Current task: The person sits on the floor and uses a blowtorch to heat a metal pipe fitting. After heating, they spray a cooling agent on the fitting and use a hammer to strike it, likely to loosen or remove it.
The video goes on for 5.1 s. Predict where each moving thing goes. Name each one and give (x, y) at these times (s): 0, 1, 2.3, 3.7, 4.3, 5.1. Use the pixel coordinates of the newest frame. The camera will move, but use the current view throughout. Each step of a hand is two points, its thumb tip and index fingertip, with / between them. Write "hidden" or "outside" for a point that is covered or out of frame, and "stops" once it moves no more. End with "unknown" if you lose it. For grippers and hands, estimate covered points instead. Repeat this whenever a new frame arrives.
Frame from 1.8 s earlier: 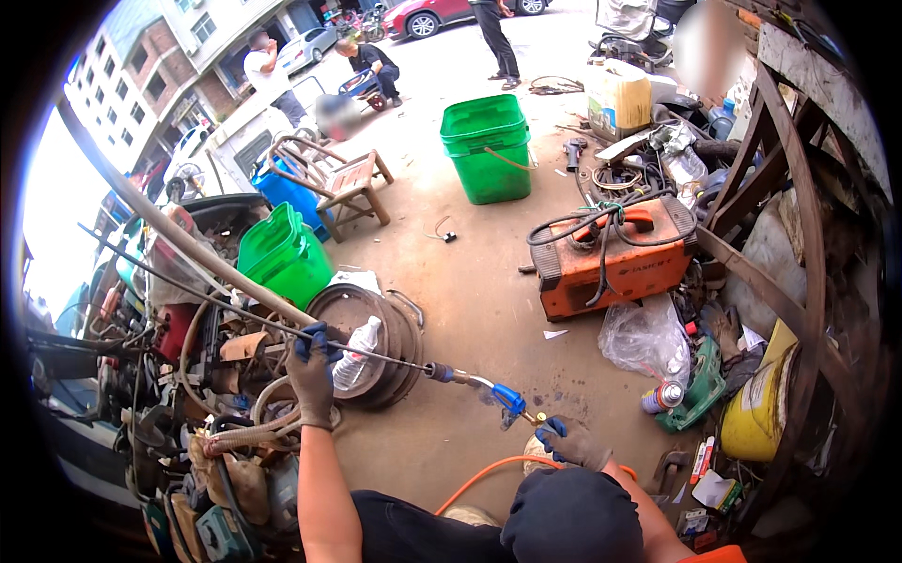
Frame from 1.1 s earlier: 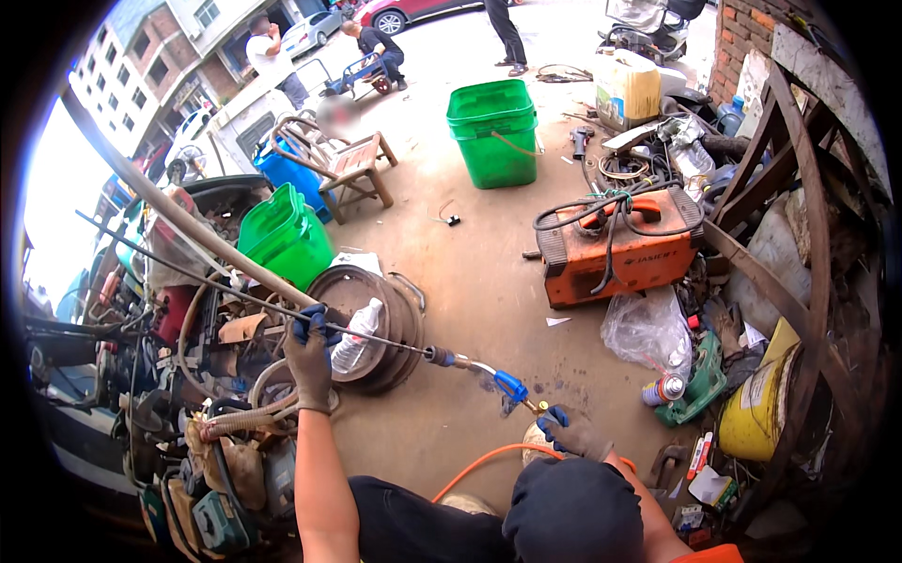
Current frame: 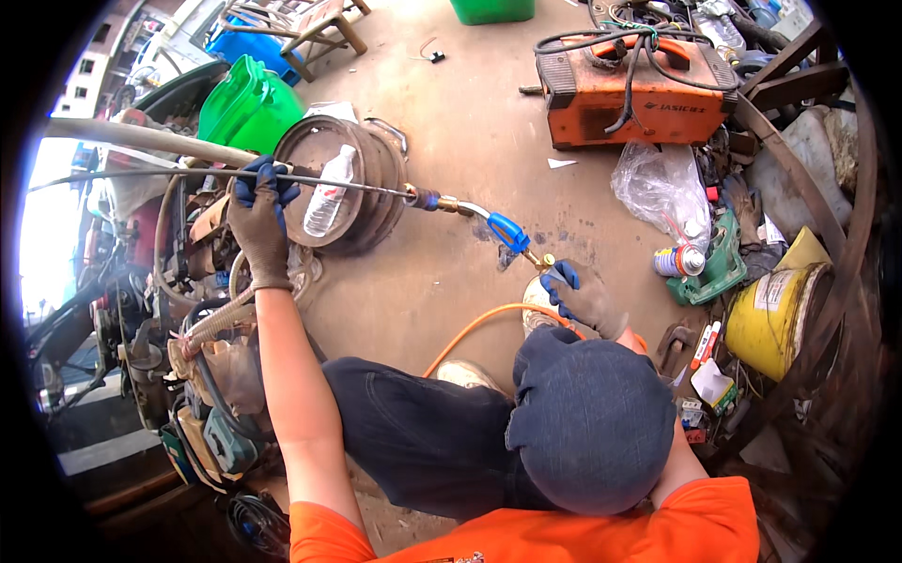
blue gas blowtorch with orange hose: (507, 232) (517, 232) (505, 230) (503, 227) (502, 224) (497, 218)
long thin metal shaft with end fitting: (254, 173) (273, 155) (266, 164) (266, 164) (269, 164) (263, 171)
left hand: (264, 168)/(269, 158) (284, 148)/(288, 143) (273, 158)/(275, 152) (277, 157)/(276, 155) (282, 153)/(279, 151) (276, 163)/(276, 156)

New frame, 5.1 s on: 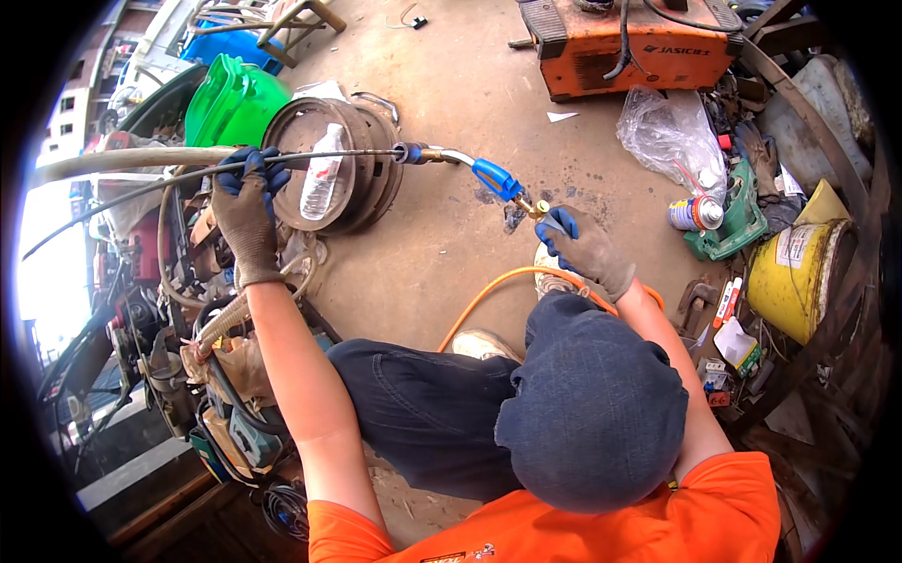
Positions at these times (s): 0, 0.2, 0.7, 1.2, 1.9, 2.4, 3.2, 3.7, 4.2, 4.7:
left hand: (254, 154)/(254, 148) (253, 154)/(254, 148) (251, 155)/(253, 153) (251, 156)/(251, 153) (249, 157)/(248, 154) (249, 156)/(248, 156) (248, 157)/(248, 161) (248, 158)/(247, 162) (248, 159)/(246, 161) (264, 141)/(268, 134)
right hand: (545, 232)/(546, 228) (543, 232)/(544, 228) (542, 226)/(546, 225) (538, 224)/(541, 224) (536, 224)/(540, 231) (535, 223)/(538, 230) (530, 220)/(531, 229) (525, 220)/(531, 230) (524, 222)/(529, 230) (533, 223)/(536, 231)

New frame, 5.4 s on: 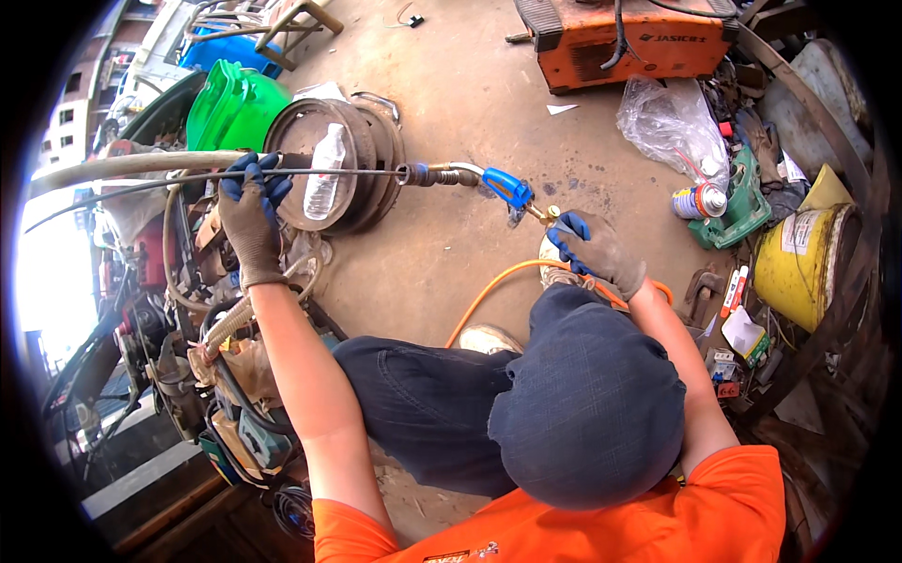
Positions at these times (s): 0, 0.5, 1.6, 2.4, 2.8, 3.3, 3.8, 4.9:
long thin metal shaft with end fitting: (245, 173) (243, 179) (242, 177) (241, 181) (242, 180) (241, 179) (243, 178) (253, 141)
left hand: (249, 165)/(253, 155) (248, 169)/(251, 164) (251, 170)/(253, 163) (249, 172)/(252, 164) (249, 172)/(253, 166) (249, 170)/(251, 164) (252, 166)/(254, 164) (273, 129)/(277, 128)

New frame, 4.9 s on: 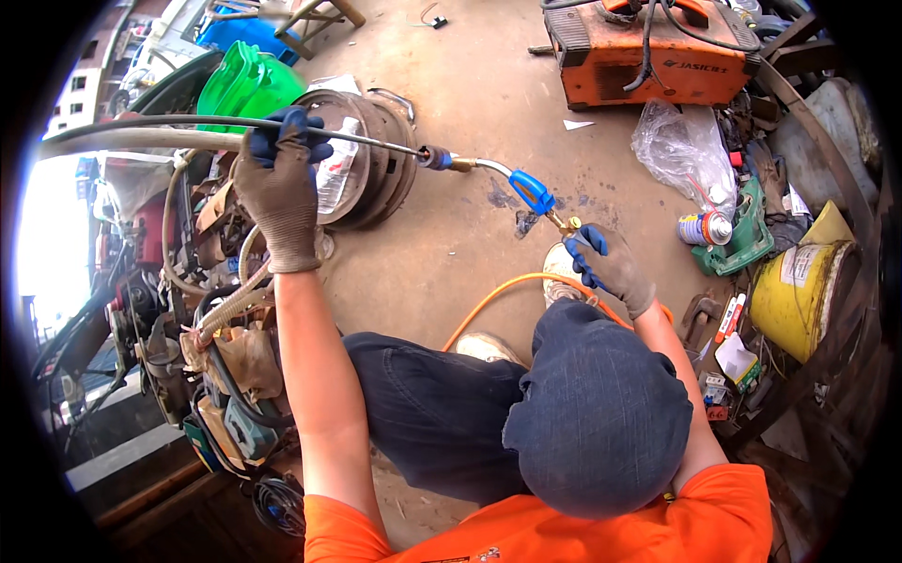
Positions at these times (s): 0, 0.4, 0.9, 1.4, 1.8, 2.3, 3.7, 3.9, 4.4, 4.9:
long thin metal shaft with end fitting: (272, 125) (270, 131) (262, 125) (270, 121) (271, 123) (270, 124) (270, 129) (273, 127) (274, 114) (290, 94)
left hand: (295, 116)/(298, 115) (299, 122)/(301, 116) (305, 126)/(305, 125) (310, 124)/(308, 123) (303, 121)/(303, 117) (302, 120)/(301, 119) (302, 124)/(302, 123) (301, 121)/(305, 110) (303, 117)/(304, 114) (322, 107)/(317, 105)

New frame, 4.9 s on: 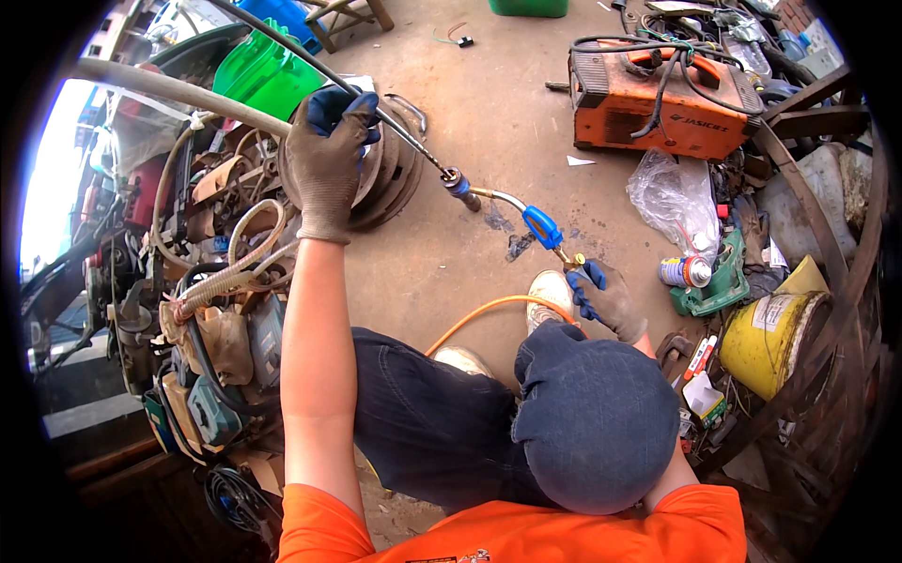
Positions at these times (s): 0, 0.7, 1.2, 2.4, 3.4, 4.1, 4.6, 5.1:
blue gas blowtorch with orange hose: (543, 227) (550, 227) (544, 231) (537, 233) (532, 236) (522, 239) (512, 239) (507, 239)
long thin metal shaft with end fitting: (338, 80) (334, 75) (326, 86) (307, 99) (301, 104) (285, 118) (279, 134) (268, 142)
left hand: (367, 100)/(360, 98) (366, 95)/(364, 89) (352, 99)/(349, 93) (336, 103)/(340, 96) (328, 109)/(329, 97) (302, 121)/(305, 106) (285, 130)/(288, 115) (271, 138)/(276, 123)
right hand: (575, 278)/(572, 276) (584, 281)/(579, 278) (578, 282)/(575, 279) (576, 287)/(571, 276) (570, 286)/(566, 279) (562, 288)/(561, 283) (551, 286)/(553, 282) (548, 289)/(549, 277)

